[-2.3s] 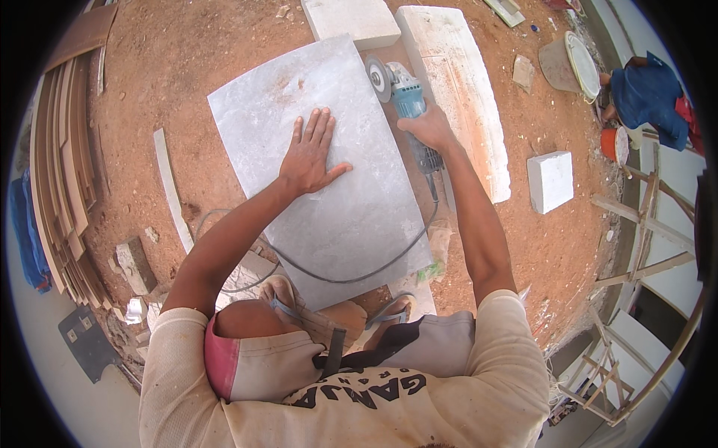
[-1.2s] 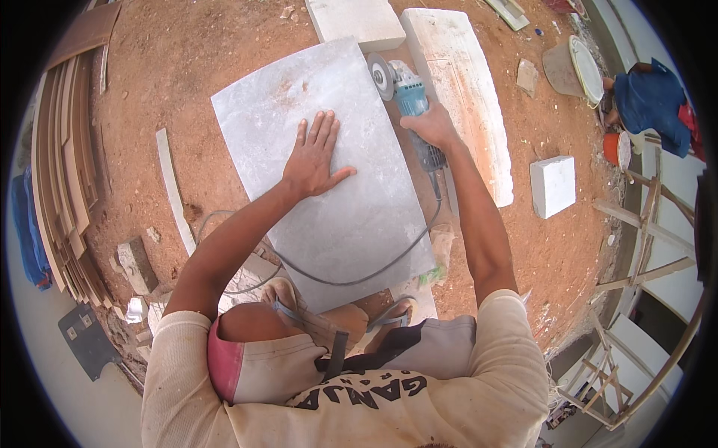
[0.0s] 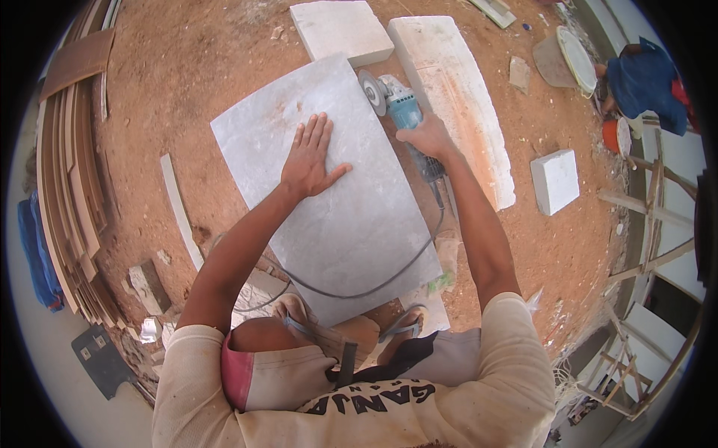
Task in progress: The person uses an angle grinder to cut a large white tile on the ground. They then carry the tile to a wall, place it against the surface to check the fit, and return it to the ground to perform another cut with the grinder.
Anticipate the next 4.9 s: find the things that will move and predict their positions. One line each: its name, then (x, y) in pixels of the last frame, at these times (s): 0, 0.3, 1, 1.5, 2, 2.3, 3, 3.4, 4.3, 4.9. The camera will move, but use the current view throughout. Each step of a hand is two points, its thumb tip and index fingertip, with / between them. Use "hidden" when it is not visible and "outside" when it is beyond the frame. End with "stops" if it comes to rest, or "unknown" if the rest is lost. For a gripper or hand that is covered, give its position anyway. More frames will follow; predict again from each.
teal angle grinder: (409, 121) (407, 116) (407, 115) (406, 113) (404, 110) (403, 106) (401, 106) (402, 104) (399, 98) (397, 98)
right hand: (401, 134)/(415, 117) (399, 131)/(410, 116) (398, 129)/(409, 113) (397, 126)/(408, 113) (396, 124)/(408, 112) (393, 118)/(405, 104) (392, 118)/(404, 106) (392, 116)/(404, 106) (389, 110)/(401, 97) (389, 111)/(401, 101)

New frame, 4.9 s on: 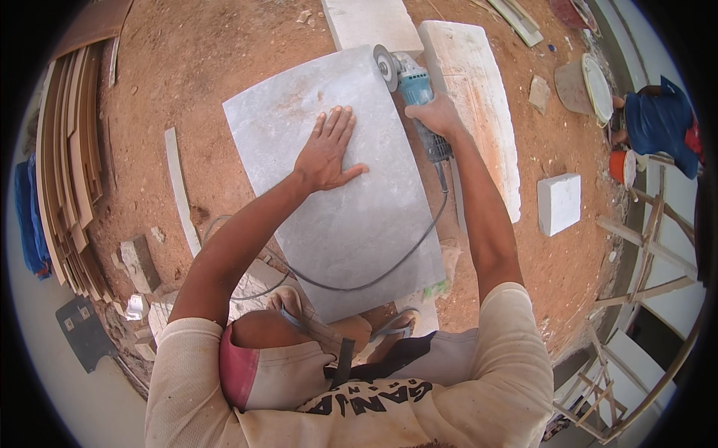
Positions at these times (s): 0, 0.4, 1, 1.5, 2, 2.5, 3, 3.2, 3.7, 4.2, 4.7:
teal angle grinder: (421, 101) (419, 97) (418, 95) (417, 92) (416, 88) (415, 89) (414, 87) (413, 86) (411, 82) (413, 83) (431, 114)
right hand: (411, 113)/(423, 104) (410, 109)/(422, 102) (408, 108)/(421, 100) (407, 104)/(420, 98) (406, 100)/(419, 92) (406, 101)/(418, 94) (405, 98)/(418, 92) (404, 97)/(419, 90) (401, 92)/(415, 83) (403, 92)/(419, 84) (420, 118)/(428, 113)

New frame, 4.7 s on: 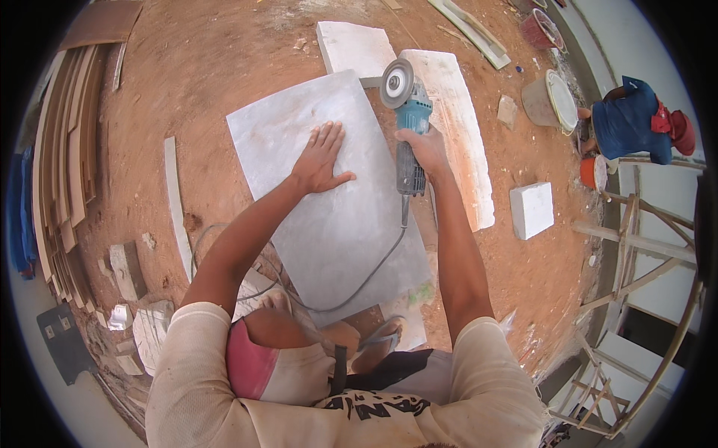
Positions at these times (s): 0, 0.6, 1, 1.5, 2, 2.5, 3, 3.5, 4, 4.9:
teal angle grinder: (411, 129) (384, 170) (352, 167) (287, 176) (191, 166) (195, 169) (209, 170) hidden hidden hidden
left hand: (354, 176)/(342, 131) (362, 237)/(359, 225) (338, 236)/(333, 222) (287, 204)/(294, 207) (209, 186)/(212, 190) (210, 178)/(211, 179) (224, 175)/(224, 180) (268, 157)/(247, 145) (300, 148)/(284, 131) (264, 131)/(251, 116)
right hand: (402, 132)/(408, 129) (382, 160)/(372, 169) (347, 158)/(341, 163) (275, 176)/(277, 172) (319, 184)/(340, 171) (396, 201)/(411, 195) (407, 212)/(418, 206) (400, 211)/(409, 207) (409, 225)/(418, 226) (409, 259)/(422, 270)

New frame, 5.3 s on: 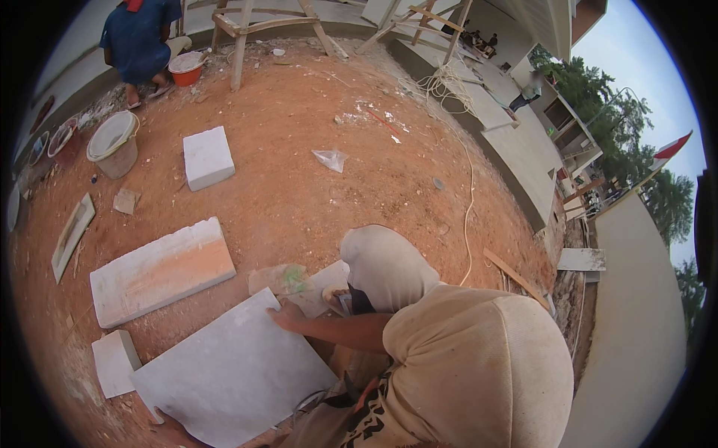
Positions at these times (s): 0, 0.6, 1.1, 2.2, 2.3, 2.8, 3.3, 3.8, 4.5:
large grey-white tile: (233, 372) (225, 369) (161, 309) outside outside outside (432, 8) (472, 32) (502, 53)
left hand: (151, 408)/(148, 423) (136, 396)/(145, 407) unknown
right hand: (263, 307)/(275, 302) (264, 312)/(273, 308) (260, 166)/(276, 178) outside outside outside (510, 13)/(508, 34) (537, 46)/(534, 62) (548, 67)/(546, 77)

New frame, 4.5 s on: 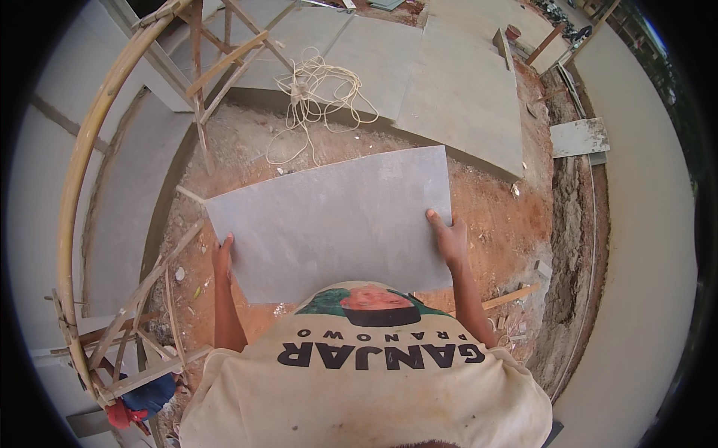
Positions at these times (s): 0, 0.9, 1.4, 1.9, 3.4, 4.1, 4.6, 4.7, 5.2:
large grey-white tile: (337, 230) (344, 90) (347, 48) (351, 8) outside outside outside outside outside
left hand: (230, 234)/(227, 233) (259, 119)/(255, 127) (279, 73)/(272, 83) (299, 29)/(294, 38) outside/(257, 1) outside outside outside outside
right hand: (429, 215)/(434, 218) (408, 61)/(414, 70) (390, 23)/(395, 30) outside outside outside outside outside outside

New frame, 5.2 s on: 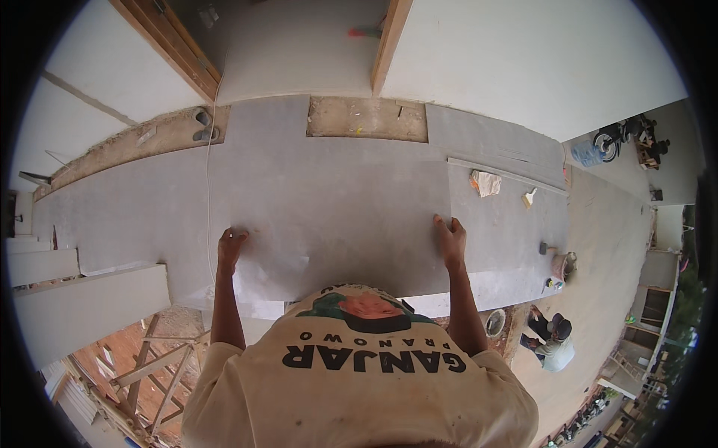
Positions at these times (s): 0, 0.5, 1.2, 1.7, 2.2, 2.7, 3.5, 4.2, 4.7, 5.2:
large grey-white tile: (342, 227) (361, 136) (366, 114) (361, 124) stops
left hand: (245, 232)/(240, 228) (267, 131)/(259, 133) (311, 111)/(305, 112) (315, 119)/(311, 119) (314, 120)/(308, 119) stops
right hand: (437, 217)/(440, 226) (450, 130)/(451, 142) (418, 108)/(419, 117) (405, 118)/(407, 124) (402, 119)/(406, 124) (400, 116)/(405, 122) (398, 116)/(401, 121) (398, 117)/(403, 124) stops

